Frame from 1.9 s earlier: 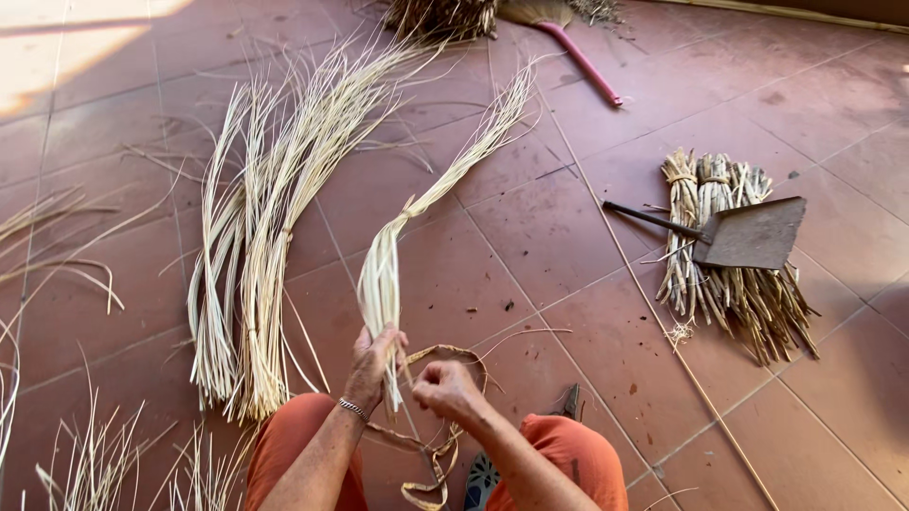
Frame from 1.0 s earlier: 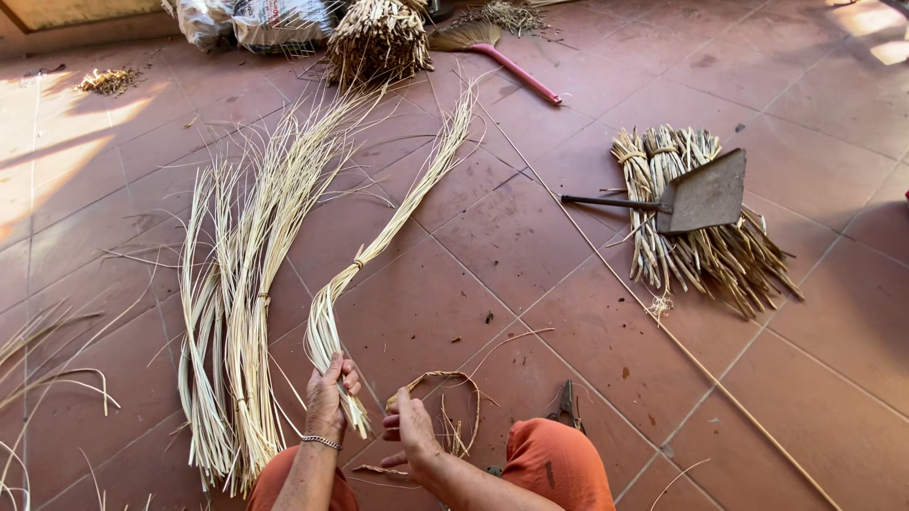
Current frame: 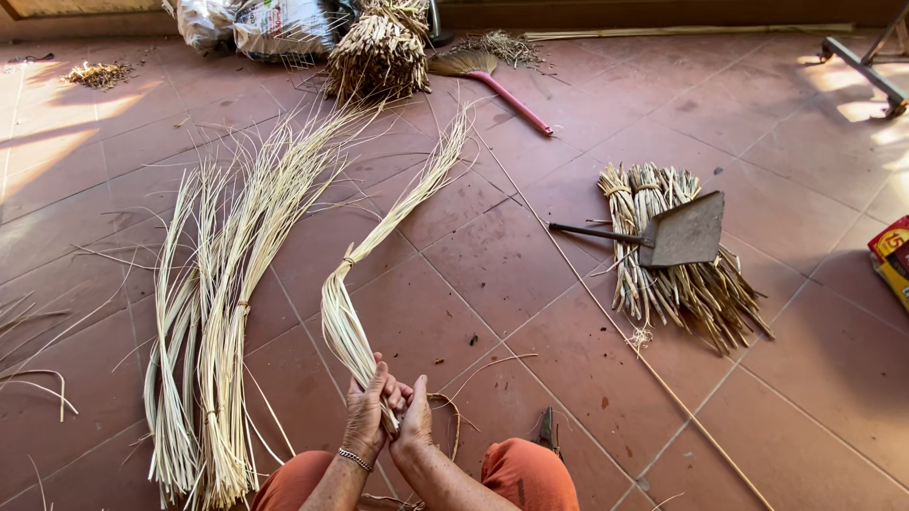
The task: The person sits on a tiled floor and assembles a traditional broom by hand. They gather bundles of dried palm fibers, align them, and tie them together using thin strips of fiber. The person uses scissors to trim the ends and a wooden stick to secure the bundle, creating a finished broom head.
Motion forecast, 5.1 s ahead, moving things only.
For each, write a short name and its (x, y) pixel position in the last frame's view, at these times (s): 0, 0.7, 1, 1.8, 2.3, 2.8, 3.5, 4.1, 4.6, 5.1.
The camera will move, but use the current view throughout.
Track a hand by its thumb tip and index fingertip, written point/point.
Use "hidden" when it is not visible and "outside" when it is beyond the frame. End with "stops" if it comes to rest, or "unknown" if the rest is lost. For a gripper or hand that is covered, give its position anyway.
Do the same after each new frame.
long tied bundle of pale fibers: (348, 263) (337, 275) (332, 279) (319, 279) (445, 257) (462, 356) (122, 286) (217, 291) (240, 350) (312, 394)
left hand: (380, 365)/(381, 357) (397, 372)/(396, 368) (392, 375)/(401, 380) (379, 372)/(384, 382) (350, 467)/(346, 471) outside (196, 476)/(187, 458) (289, 413)/(298, 419) (300, 437)/(282, 439) (302, 448)/(303, 440)
right hand: (428, 379)/(389, 383) (439, 372)/(402, 379) (441, 366)/(404, 373) (405, 370)/(388, 380) (511, 340)/(487, 346) (484, 370)/(485, 376) (251, 194)/(252, 183) (408, 426)/(407, 412) (490, 415)/(491, 403) (545, 418)/(539, 416)

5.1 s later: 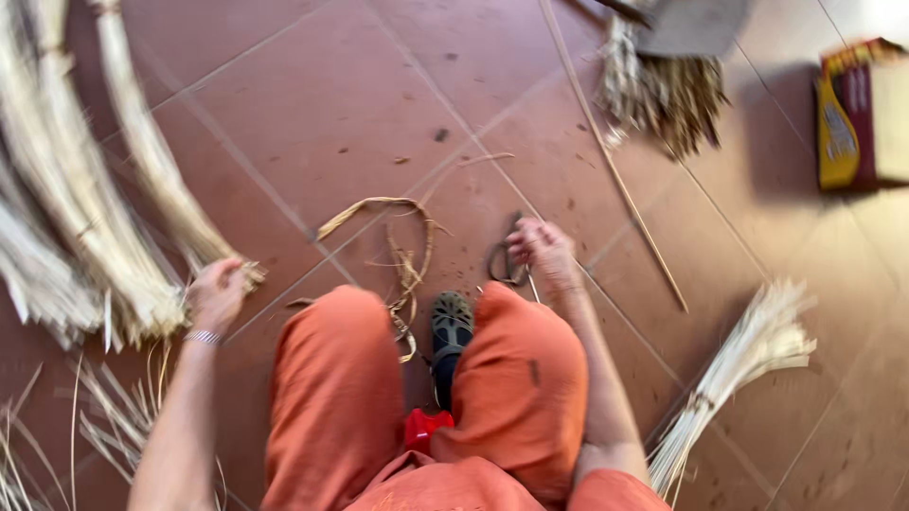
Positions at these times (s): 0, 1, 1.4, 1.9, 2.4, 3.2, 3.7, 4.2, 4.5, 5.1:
long thin wooden stick: (604, 149) (573, 155) (534, 137) (474, 240) (345, 226) (284, 227) (298, 230) (298, 244) (262, 250) (238, 233)
straight tied bundle of stiff fibers: (706, 397) (706, 397) (706, 397) (706, 397) (706, 397) (734, 411) (687, 190) (538, 103) stops
short curved bundle of pale fibers: (760, 358) (760, 358) (760, 358) (760, 358) (750, 378) (736, 409) (695, 162) (500, 107) stops
left hand: (240, 262)/(237, 252) (180, 278)/(172, 267) (281, 252)/(282, 238) (433, 186)/(442, 193) (230, 129)/(248, 135) (101, 131)/(119, 142) (154, 178)/(186, 188) (145, 217)/(179, 227) (72, 224)/(104, 225) (145, 200)/(178, 202)
right hand: (528, 224)/(519, 221) (615, 261)/(633, 256) (552, 299)/(552, 296) (469, 316)/(471, 308) (595, 450)/(661, 483) (630, 491)/(640, 498) (614, 341)/(634, 337) (514, 106)/(552, 79) (546, 244)/(546, 242) (503, 312)/(504, 304)

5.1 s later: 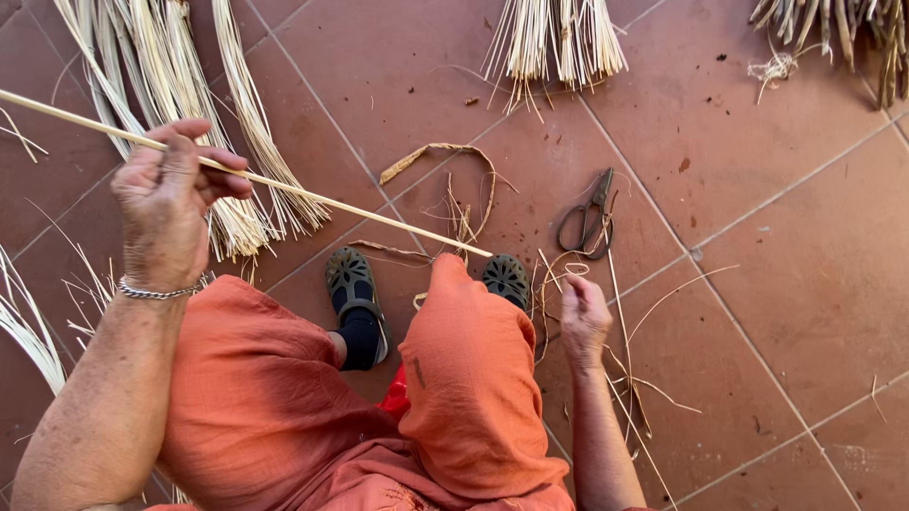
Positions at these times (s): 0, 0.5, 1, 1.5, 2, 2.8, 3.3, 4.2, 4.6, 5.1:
long thin wooden stick: (227, 169) (224, 104) (330, 127) (302, 152) (302, 150) (302, 137) (305, 132) (318, 158) (318, 166) (307, 128)
pair of thin fiber strips: (628, 405) (628, 405) (628, 405) (628, 370) (632, 357) (632, 357) (598, 343) (618, 310) (560, 255) (349, 250)
curled brown fiber scrap: (635, 405) (635, 405) (635, 405) (635, 405) (635, 405) (559, 446) (612, 433) hidden hidden hidden
left hand: (177, 132)/(212, 136) (260, 134)/(264, 101) (358, 177)/(369, 178) (347, 230)/(353, 231) (354, 235)/(359, 234) (351, 243)/(356, 243) (361, 243)/(366, 243) (355, 224)/(362, 221) (354, 222)/(362, 217) (362, 227)/(372, 223)
right hand: (566, 285)/(570, 276) (482, 260)/(480, 251) (495, 262)/(487, 253) (605, 348)/(617, 354) (712, 380)/(727, 376) (635, 361)/(638, 367) (559, 352)/(571, 353) (605, 313)/(599, 304) (631, 216)/(635, 215) (440, 191)/(437, 197)

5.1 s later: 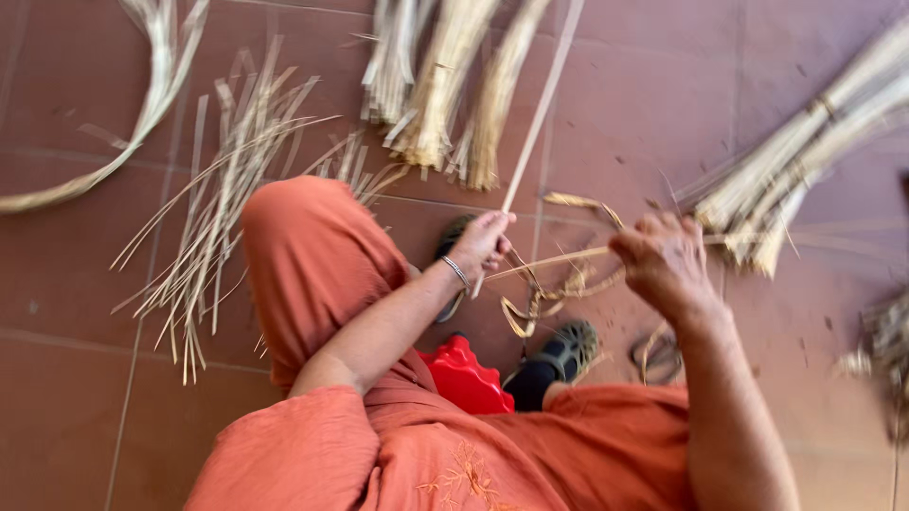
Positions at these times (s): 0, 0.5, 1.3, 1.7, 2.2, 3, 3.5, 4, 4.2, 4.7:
long thin wooden stick: (540, 121) (409, 1) hidden hidden hidden hidden hidden hidden hidden hidden
pair of thin fiber strips: (625, 246) (599, 236) (555, 188) (555, 142) (655, 128) (696, 102) (717, 100) (502, 132) (476, 118) (508, 112)
left hand: (505, 216)/(511, 220) (434, 156)/(445, 142) (524, 175)/(505, 163) (501, 141)/(502, 138) (495, 157)/(497, 161) (570, 105)/(577, 100) (471, 172)/(465, 176) (403, 200)/(388, 181) (421, 172)/(399, 141) (385, 215)/(386, 209)
right hand: (625, 248)/(615, 250) (645, 239)/(649, 241) (615, 192)/(615, 189) (616, 143)/(614, 146) (628, 132)/(612, 122) (842, 104)/(843, 101) (847, 100)/(832, 99) (590, 90)/(600, 91) (517, 104)/(519, 104) (565, 86)/(559, 83)

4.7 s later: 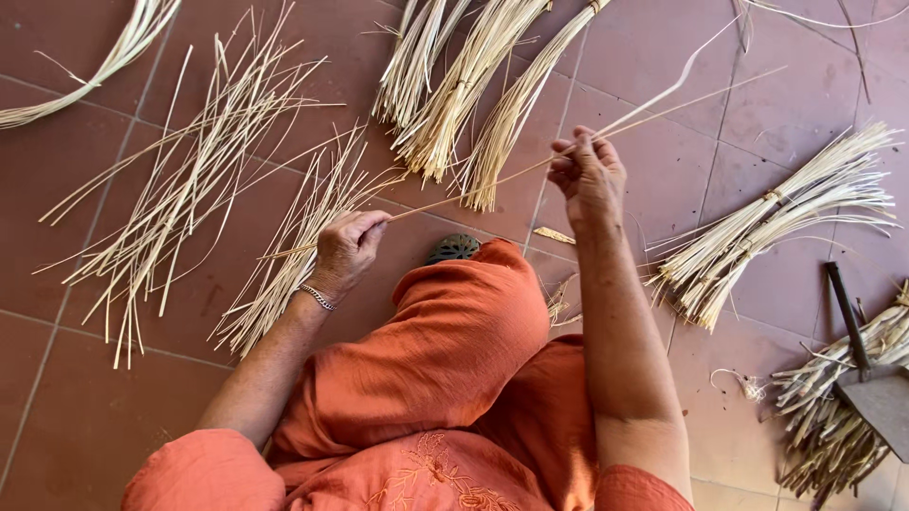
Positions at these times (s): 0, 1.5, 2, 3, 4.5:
straight tied bundle of stiff fibers: (774, 199) (774, 199) (774, 199) (774, 199) (652, 219)
pair of thin fiber strips: (547, 160) (506, 7) (658, 68) (552, 89) (554, 177)
left hand: (386, 222)/(387, 217) (537, 76)/(534, 74) (654, 158)/(653, 157) (538, 201)/(542, 198) (522, 247)/(521, 237)
right hand: (585, 136)/(579, 130) (538, 171)/(524, 168) (674, 229)/(629, 216) (651, 261)/(663, 276) (606, 266)/(639, 266)

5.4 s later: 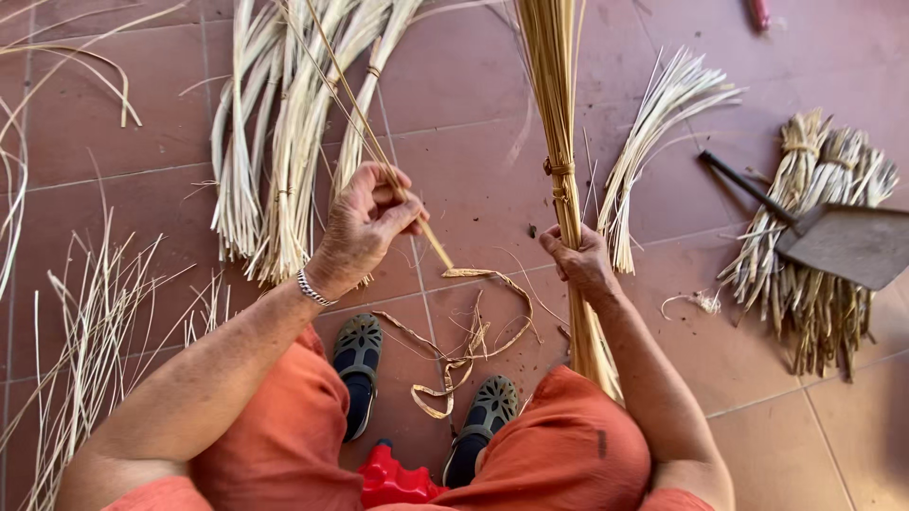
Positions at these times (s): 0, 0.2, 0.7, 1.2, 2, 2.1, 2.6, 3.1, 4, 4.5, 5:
straight tied bundle of stiff fibers: (561, 173) (518, 183) (429, 271) (432, 271) (426, 278) (428, 275) (413, 250) (418, 260) (415, 247) (419, 250) (410, 253)
pair of thin fiber strips: (362, 128) (304, 118) (245, 155) (254, 157) (83, 210) (77, 193) outside outside (12, 46) (233, 124) (223, 130)
left hand: (411, 203)/(404, 188) (392, 183)/(380, 170) (369, 213)/(350, 201) (362, 211)/(350, 199) (361, 243)/(349, 227) (362, 242)/(354, 228) (358, 208)/(353, 199) (357, 190)/(348, 183) (357, 181)/(350, 172) (325, 174)/(346, 168) (279, 147)/(288, 160)
right hand: (540, 240)/(544, 241) (538, 250)/(548, 246) (486, 308)/(494, 290) (481, 310)/(487, 293) (474, 321)/(472, 301) (476, 318)/(473, 298) (476, 301)/(475, 289) (469, 295)/(468, 286) (464, 285)/(465, 276) (467, 290)/(472, 274) (502, 255)/(481, 288)

